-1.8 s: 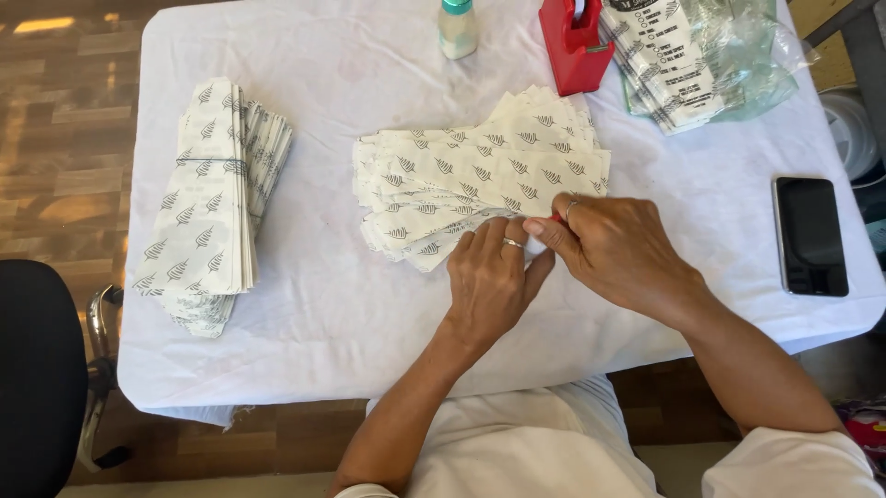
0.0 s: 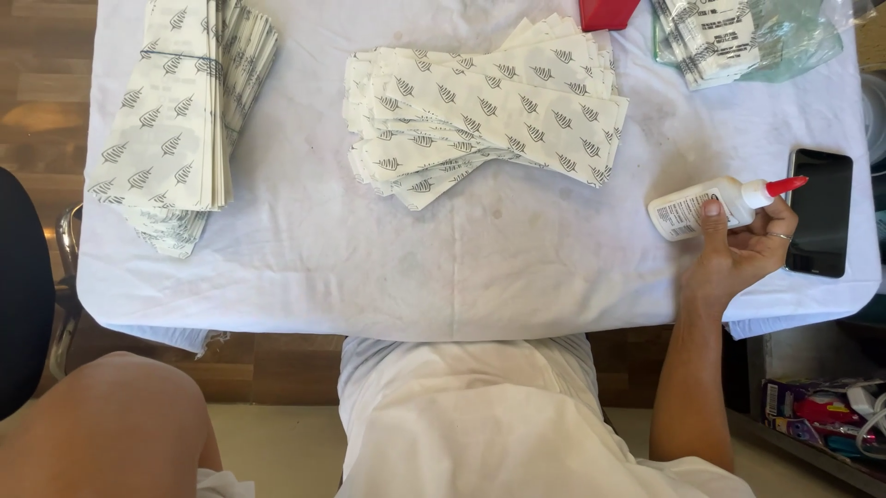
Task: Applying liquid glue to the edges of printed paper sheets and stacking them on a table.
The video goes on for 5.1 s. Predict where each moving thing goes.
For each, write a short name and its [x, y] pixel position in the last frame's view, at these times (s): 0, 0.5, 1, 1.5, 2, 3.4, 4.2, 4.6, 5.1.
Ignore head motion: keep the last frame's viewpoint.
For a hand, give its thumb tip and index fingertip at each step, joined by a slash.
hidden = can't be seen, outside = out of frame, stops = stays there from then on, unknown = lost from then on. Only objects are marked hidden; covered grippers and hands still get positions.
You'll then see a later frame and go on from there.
white glue bottle with red nozzle: [709, 208] [706, 204] [689, 202] [546, 227] [532, 264] [524, 293] [538, 285] [510, 280] [498, 270]
right hand: [713, 199]/[755, 200] [719, 190]/[762, 191] [656, 211]/[702, 188] [591, 246]/[594, 203] [597, 232]/[602, 255] [591, 252]/[600, 281] [582, 263]/[596, 305] [626, 237]/[612, 274] [630, 348]/[599, 331]

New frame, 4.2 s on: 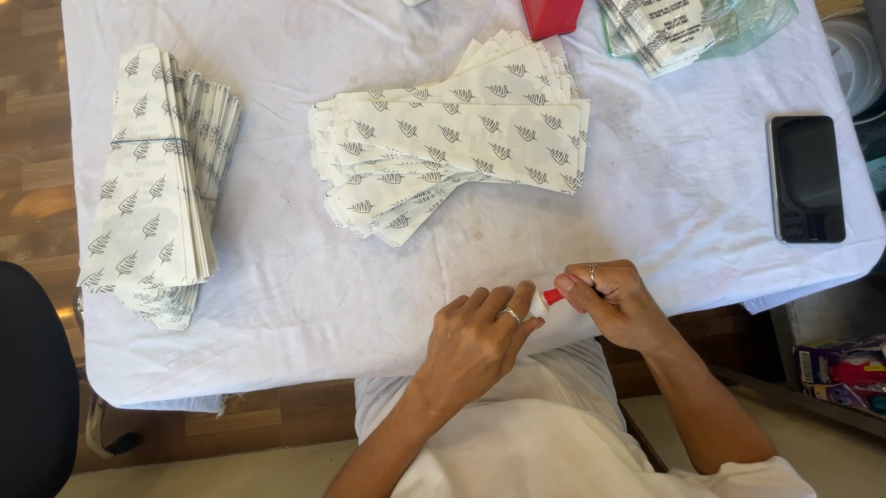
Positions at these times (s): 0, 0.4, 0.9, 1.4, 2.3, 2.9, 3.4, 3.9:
white glue bottle with red nozzle: [523, 307] [493, 308] [479, 300] [615, 238] [657, 188] [708, 211] [724, 225] [666, 253]
leaf-printed paper wrapper: [468, 138] [468, 138] [468, 138] [468, 138] [481, 182] [499, 229] stops
left hand: [536, 315]/[533, 284] [506, 302]/[514, 284] [514, 301]/[498, 274] [523, 233]/[501, 171] [465, 212]/[469, 216] [480, 264]/[479, 267] [483, 269]/[474, 267] [473, 259]/[474, 267]
right hand: [565, 277]/[587, 317] [603, 244]/[597, 283] [631, 352]/[597, 340] [583, 265]/[604, 230] [644, 207]/[681, 185] [754, 218]/[736, 193] [726, 235]/[765, 213] [663, 263]/[699, 245]

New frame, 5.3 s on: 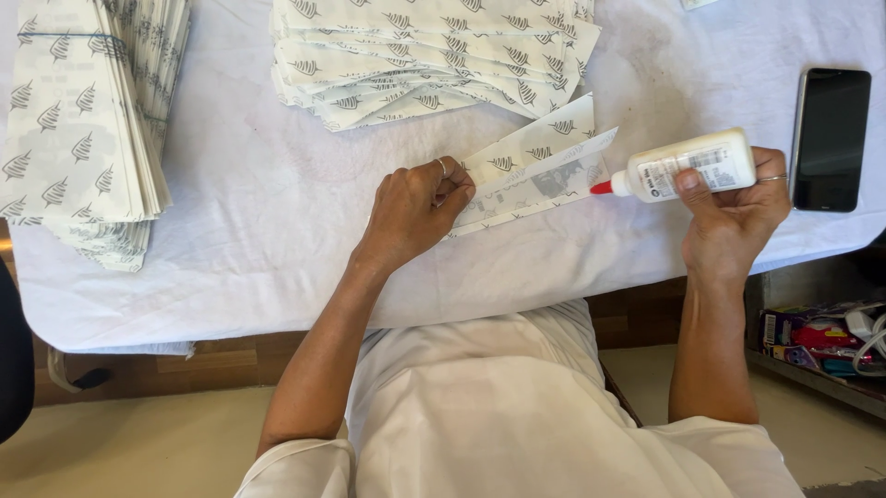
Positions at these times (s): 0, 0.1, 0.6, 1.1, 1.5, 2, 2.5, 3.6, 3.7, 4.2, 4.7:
white glue bottle with red nozzle: [687, 167] [658, 177] [494, 216] [647, 151] [695, 166] [684, 151] stops
leaf-printed paper wrapper: [501, 180] [500, 181] [494, 182] [496, 184] [495, 182] [497, 182] [485, 178] stops
left hand: [464, 189]/[463, 199] [465, 189]/[463, 197] [454, 174]/[460, 177] [463, 193]/[463, 201] [459, 192]/[458, 197] [473, 218]/[467, 222] [460, 228]/[461, 219] [418, 230]/[423, 225] [394, 233]/[403, 230] [412, 239]/[402, 233] [431, 203]/[425, 158]
right hand: [680, 169]/[728, 164] [652, 179]/[697, 168] [492, 228]/[523, 202] [646, 154]/[673, 127] [693, 165]/[735, 164] [689, 127]/[705, 107] [558, 203]/[556, 205] [564, 196]/[542, 202] [567, 194]/[539, 202] [509, 196]/[501, 140] [515, 206]/[518, 124]

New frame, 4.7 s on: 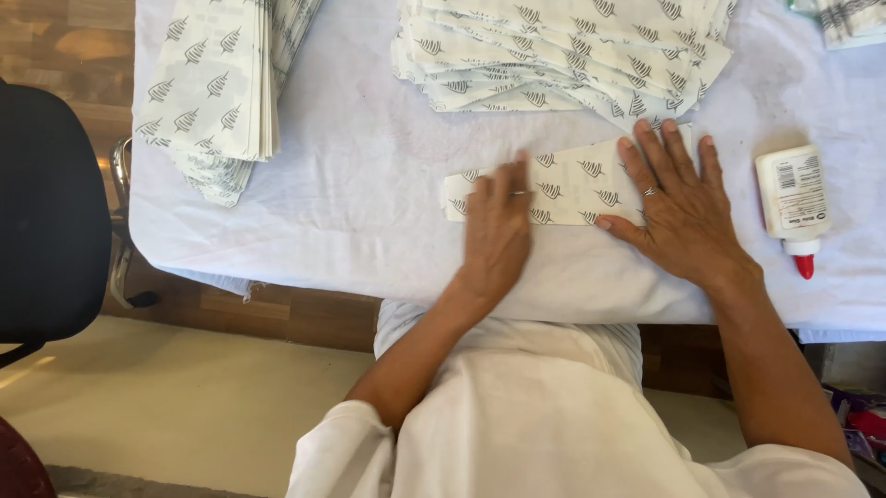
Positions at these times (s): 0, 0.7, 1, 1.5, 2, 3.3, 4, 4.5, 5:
white glue bottle with red nozzle: [793, 196] [793, 196] [793, 196] [793, 196] [793, 196] [852, 200] [716, 230] [806, 241] [648, 224]
leaf-printed paper wrapper: [570, 184] [545, 221] [538, 241] [403, 179] [385, 152] [385, 165] stops
leaf-printed paper wrapper: hidden [568, 3] [568, 3] outside [560, 60] [592, 185] [592, 191] [590, 189] [584, 189]
left hand: [515, 201]/[522, 156] [586, 286]/[558, 169] [546, 317]/[561, 221] [400, 207]/[364, 169] [443, 175]/[426, 149] [521, 214]/[529, 211] [513, 189]/[513, 188] [514, 184]/[511, 185] [509, 176]/[511, 178]
right hand: [603, 221]/[625, 140] [601, 225]/[678, 131] [595, 143]/[661, 61] [580, 93]/[597, 5] [600, 113]/[600, 86] [816, 232]/[856, 201] [687, 241]/[740, 235] [776, 244]/[840, 244] [621, 239]/[667, 223]

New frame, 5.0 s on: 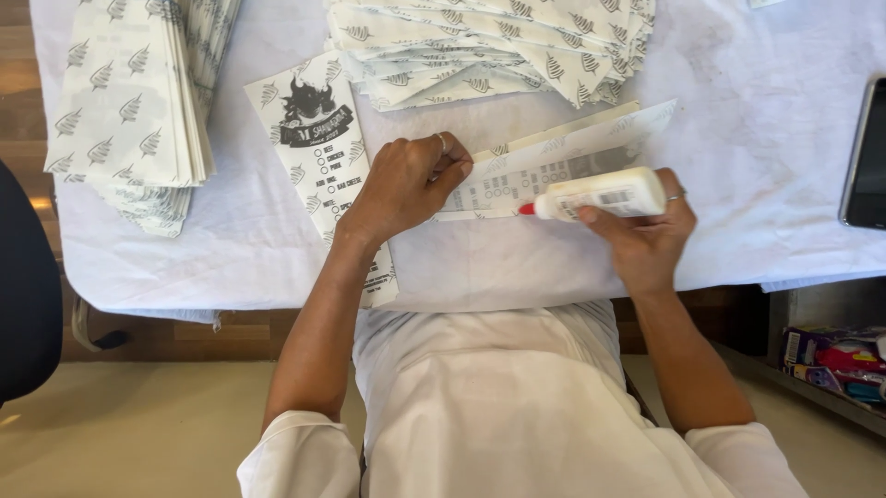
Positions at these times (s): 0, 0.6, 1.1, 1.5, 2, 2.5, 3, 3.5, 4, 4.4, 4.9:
white glue bottle with red nozzle: [602, 196] [513, 185] [740, 155] [748, 161] stops
leaf-printed paper wrapper: [533, 169] [540, 165] [536, 169] [534, 169] [535, 169] [536, 168] [529, 170] [533, 169] [545, 164] [539, 168] [569, 216]
left hand: [458, 164]/[461, 166] [460, 169]/[462, 166] [481, 211]/[478, 211] [482, 212]/[486, 209] [482, 211]/[486, 209] [492, 220]/[515, 209] [467, 242]/[474, 216] [525, 178]/[517, 161] [433, 211]/[417, 167] [427, 216]/[416, 168] [537, 288]/[546, 225]
right hand: [579, 214]/[621, 192] [513, 201]/[546, 169] [741, 153]/[755, 138] [615, 199]/[609, 201] [615, 199]/[611, 202] [615, 195]/[587, 206] [563, 196]/[570, 127] [558, 201]/[582, 112] [564, 184]/[647, 85] [554, 284]/[580, 196] [622, 112]/[645, 84]

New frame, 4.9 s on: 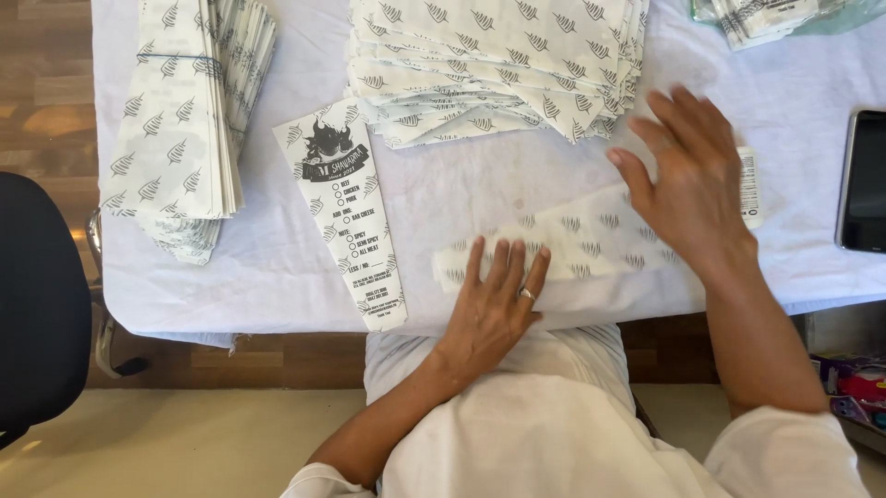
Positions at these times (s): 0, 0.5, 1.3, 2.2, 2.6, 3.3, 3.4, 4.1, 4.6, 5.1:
white glue bottle with red nozzle: [749, 188] [749, 188] [728, 188] [681, 215] [677, 202] [645, 208] [604, 211] [621, 179] [731, 185] [731, 185]
leaf-printed paper wrapper: [568, 243] [563, 268] [326, 200] stops
leaf-printed paper wrapper: [501, 36] [475, 57] [542, 186] [532, 192] [533, 194] [542, 192] stops
left hand: [541, 312]/[546, 252] [532, 299]/[559, 277] [332, 229]/[283, 202] [486, 207]/[474, 215] [481, 197]/[472, 203] [477, 191]/[475, 198] [476, 189]/[475, 195] [481, 201]/[478, 199] [494, 220]/[498, 206] [496, 224]/[503, 198]
right hand: [612, 149]/[631, 124] [537, 96]/[527, 60] [715, 195]/[783, 158] [664, 229]/[718, 207] [661, 210]/[705, 198] [635, 215]/[677, 201] [596, 221]/[633, 205] [616, 184]/[647, 166] [648, 204]/[646, 183] [615, 234]/[641, 180]

